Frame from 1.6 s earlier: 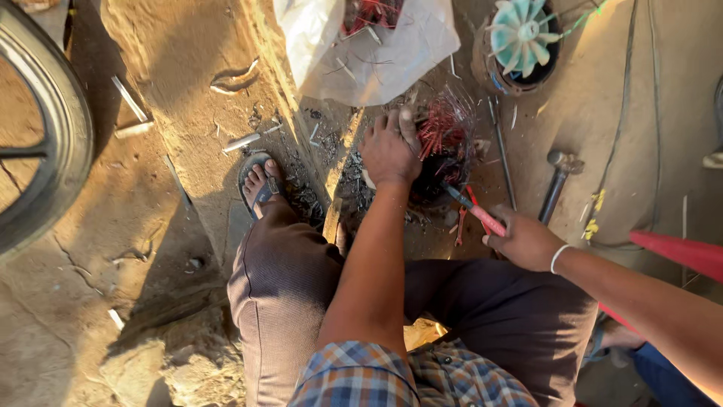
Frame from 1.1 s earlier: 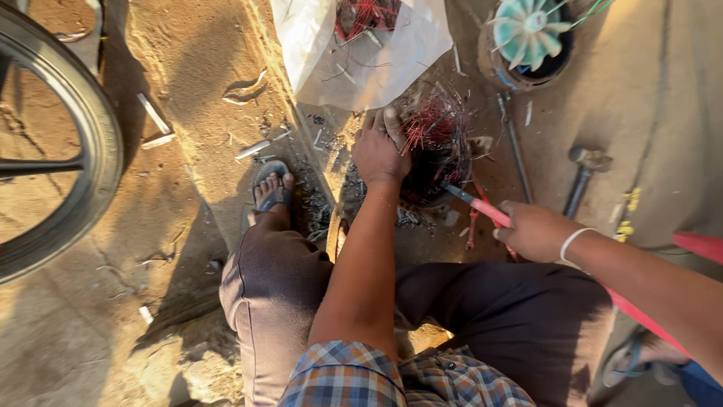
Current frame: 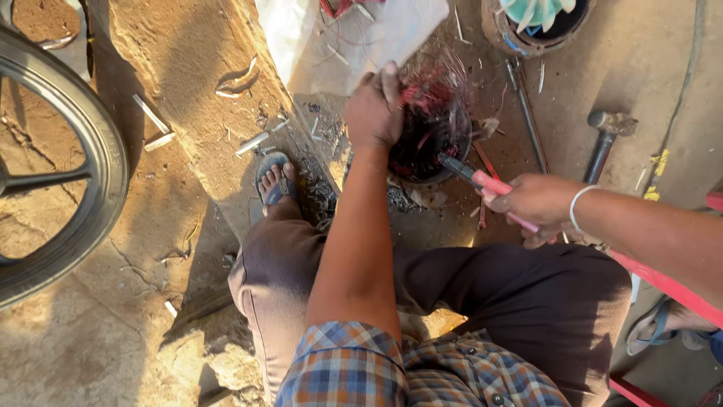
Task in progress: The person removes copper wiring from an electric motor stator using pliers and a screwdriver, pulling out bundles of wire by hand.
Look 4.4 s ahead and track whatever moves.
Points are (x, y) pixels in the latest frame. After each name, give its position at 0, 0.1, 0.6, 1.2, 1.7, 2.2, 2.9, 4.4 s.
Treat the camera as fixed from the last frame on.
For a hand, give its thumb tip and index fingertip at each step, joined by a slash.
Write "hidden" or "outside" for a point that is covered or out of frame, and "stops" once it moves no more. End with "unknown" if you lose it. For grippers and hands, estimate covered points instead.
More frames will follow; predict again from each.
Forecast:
pink-handled pliers: (483, 183) (483, 183) (478, 190) (457, 197) (463, 205) (484, 148) (496, 157) (503, 127)
motor stator with copper windings: (427, 136) (430, 136) (433, 139) (421, 137) (427, 156) (406, 116) (430, 125) (430, 125)
bundle of copper wire: hidden hidden hidden hidden hidden (429, 138) (425, 102) hidden
left hand: (392, 67)/(399, 77) (391, 65)/(400, 78) (396, 64)/(398, 76) (383, 67)/(383, 89) (377, 60)/(369, 51) (444, 151)/(418, 135) (413, 62)/(391, 87) outside
right hand: (484, 199)/(509, 220) (482, 196)/(506, 222) (490, 222)/(498, 211) (467, 227)/(471, 203) (461, 220)/(464, 180) (481, 186)/(475, 162) (487, 159)/(484, 163) (492, 141)/(483, 146)

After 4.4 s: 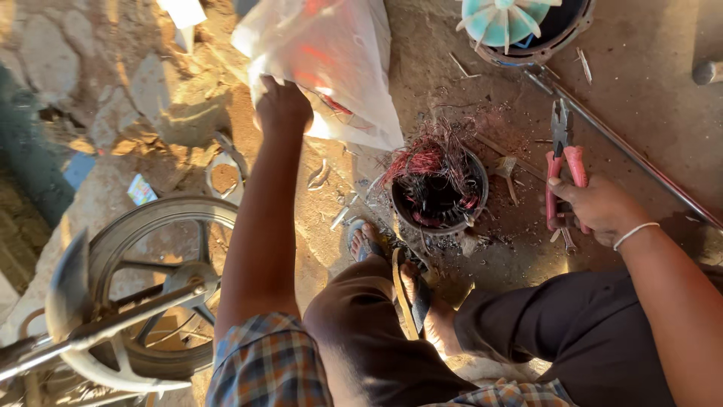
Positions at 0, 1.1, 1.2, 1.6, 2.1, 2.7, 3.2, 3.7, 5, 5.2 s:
pink-handled pliers: (563, 161) (555, 162) (557, 162) (555, 169) (561, 229) (561, 200) (554, 196) (560, 201) (529, 233) (534, 237)
motor stator with copper windings: (438, 189) (438, 189) (438, 189) (438, 189) (431, 198) (399, 212) (402, 214) (402, 216) (448, 204) (453, 210)
white insulation strip: hidden (398, 181) (377, 191) (304, 227) (231, 263) (231, 263) (231, 263) (231, 263) hidden hidden
left hand: (304, 97)/(289, 93) (378, 173)/(394, 171) (348, 185)/(352, 173) (446, 228)/(438, 187) (436, 191)/(442, 193) (407, 168)/(414, 162) (413, 159)/(424, 156) (412, 162)/(421, 157) (403, 175)/(397, 164) (404, 184)/(399, 172)
right hand: (551, 180)/(545, 186) (545, 182)/(546, 193) (547, 182)/(547, 192) (548, 196)/(545, 201) (595, 272)/(592, 255) (565, 214)/(584, 212) (552, 208)/(589, 208) (541, 214)/(579, 208) (542, 275)/(555, 256) (554, 275)/(568, 262)

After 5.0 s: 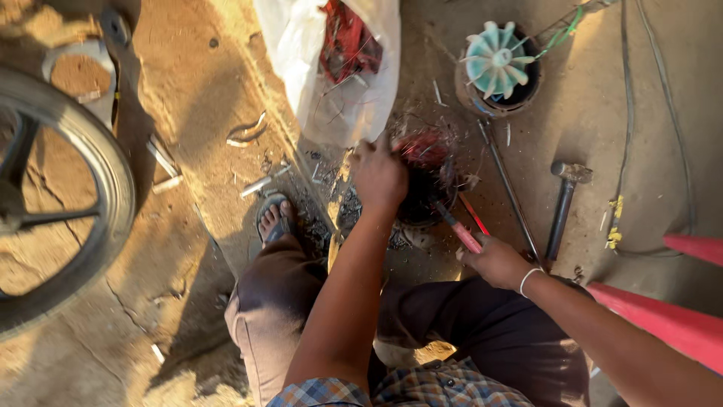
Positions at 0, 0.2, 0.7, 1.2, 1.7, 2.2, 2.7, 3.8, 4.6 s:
pink-handled pliers: (458, 228) (464, 231) (453, 243) (440, 244) (436, 232) (479, 239) (471, 226) (450, 239) (442, 248)
motor stator with copper windings: (423, 185) (425, 192) (424, 195) (414, 197) (406, 189) (412, 184) (401, 187) (402, 182) (394, 184)
left hand: (399, 147)/(389, 137) (394, 156)/(388, 145) (389, 161)/(385, 148) (379, 160)/(376, 149) (374, 159)/(370, 147) (400, 210)/(397, 202) (430, 227)/(436, 211) (414, 212)/(414, 199) (422, 216)/(415, 194)
right hand: (462, 260)/(468, 250) (475, 260)/(481, 254) (463, 266)/(473, 234) (446, 257)/(449, 234) (441, 247)/(445, 218) (474, 253)/(463, 241) (462, 236)/(456, 229) (446, 251)/(446, 260) (438, 268)/(438, 277)

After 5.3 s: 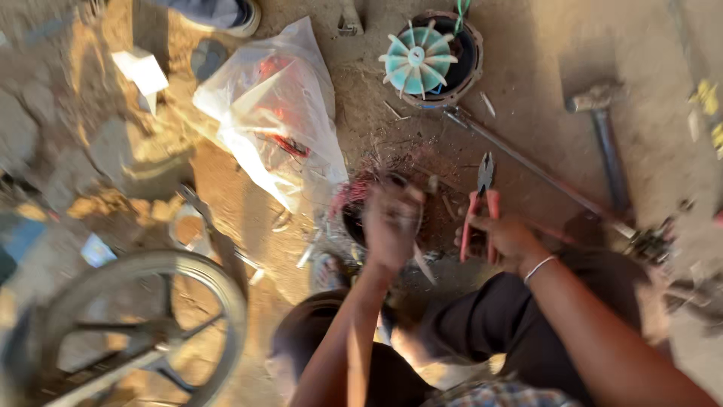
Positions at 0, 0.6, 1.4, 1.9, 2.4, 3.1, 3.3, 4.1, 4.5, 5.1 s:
pink-handled pliers: (482, 203) (486, 187) (483, 186) (482, 200) (483, 200) (504, 201) (501, 204) (481, 197) (472, 194) (469, 195)
bundle of copper wire: (389, 201) (366, 205) (334, 250) (290, 140) hidden hidden hidden hidden hidden hidden
left hand: (399, 191)/(399, 199) (327, 193)/(335, 198) (305, 189)/(320, 199) (288, 120)/(280, 126) (343, 251)/(325, 248) (344, 245)/(335, 249) (349, 249)/(347, 249) (339, 249)/(339, 249) (305, 172)/(307, 177) (288, 170)/(285, 148)
right hand: (471, 207)/(473, 206) (472, 192)/(471, 190) (469, 195)/(473, 192) (468, 204)/(472, 205) (476, 210)/(478, 209) (494, 206)/(493, 210) (495, 210)/(493, 211) (477, 209)/(475, 210) (466, 208)/(464, 211) (458, 206)/(457, 210)

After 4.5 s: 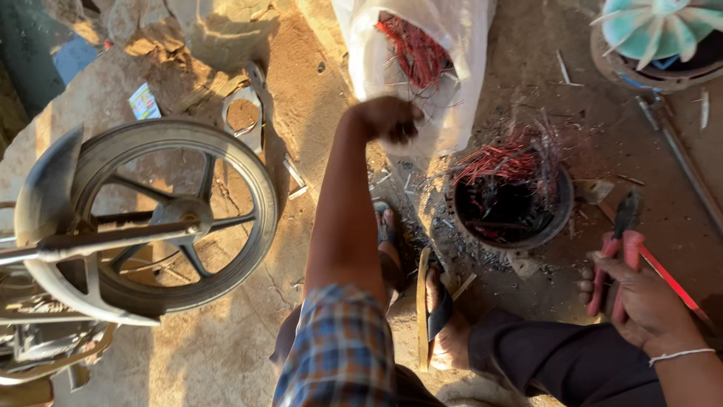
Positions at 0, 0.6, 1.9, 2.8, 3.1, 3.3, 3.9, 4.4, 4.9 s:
pink-handled pliers: (619, 249) (619, 251) (635, 208) (659, 225) (706, 234) (679, 227) (651, 209) (665, 220) (666, 226)
motor stator with copper windings: (511, 199) (511, 199) (505, 190) (511, 221) (511, 220) (510, 220) (524, 220) (545, 204) (562, 185)
left hand: (411, 116)/(410, 123) (419, 119)/(427, 85) (442, 181)/(433, 180) (445, 122)/(452, 117) (452, 113)/(461, 105) (461, 110)/(469, 101) (478, 104)/(485, 95) (496, 180)/(488, 165) (497, 195)/(483, 169)
right hand: (601, 261)/(591, 260) (597, 257)/(589, 259) (608, 207)/(617, 201) (678, 277)/(685, 226) outside/(720, 218) (718, 275)/(704, 213) (688, 251)/(719, 214) (700, 270)/outside (704, 277)/(717, 243)

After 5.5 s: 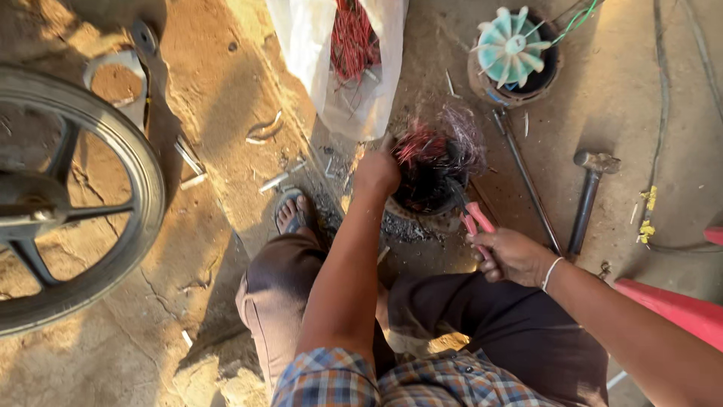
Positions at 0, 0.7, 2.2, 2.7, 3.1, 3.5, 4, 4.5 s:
pink-handled pliers: (472, 215) (492, 203) (537, 245) (541, 268) (584, 304) (524, 251) (491, 225) (488, 224)
motor stator with copper windings: (429, 177) (433, 172) (427, 162) stops
left hand: (385, 160)/(390, 135) (390, 155)/(397, 135) (406, 323)/(417, 307) (421, 384)/(427, 365) (413, 359)/(415, 341) (442, 205)/(444, 188) (409, 187)/(408, 186) (382, 99)/(374, 83)
right hand: (469, 237)/(478, 247) (509, 238)/(527, 199) (523, 227)/(503, 216) (550, 289)/(530, 260) (579, 330)/(556, 296) (524, 272)/(504, 270) (491, 240)/(475, 249) (489, 247)/(473, 248)

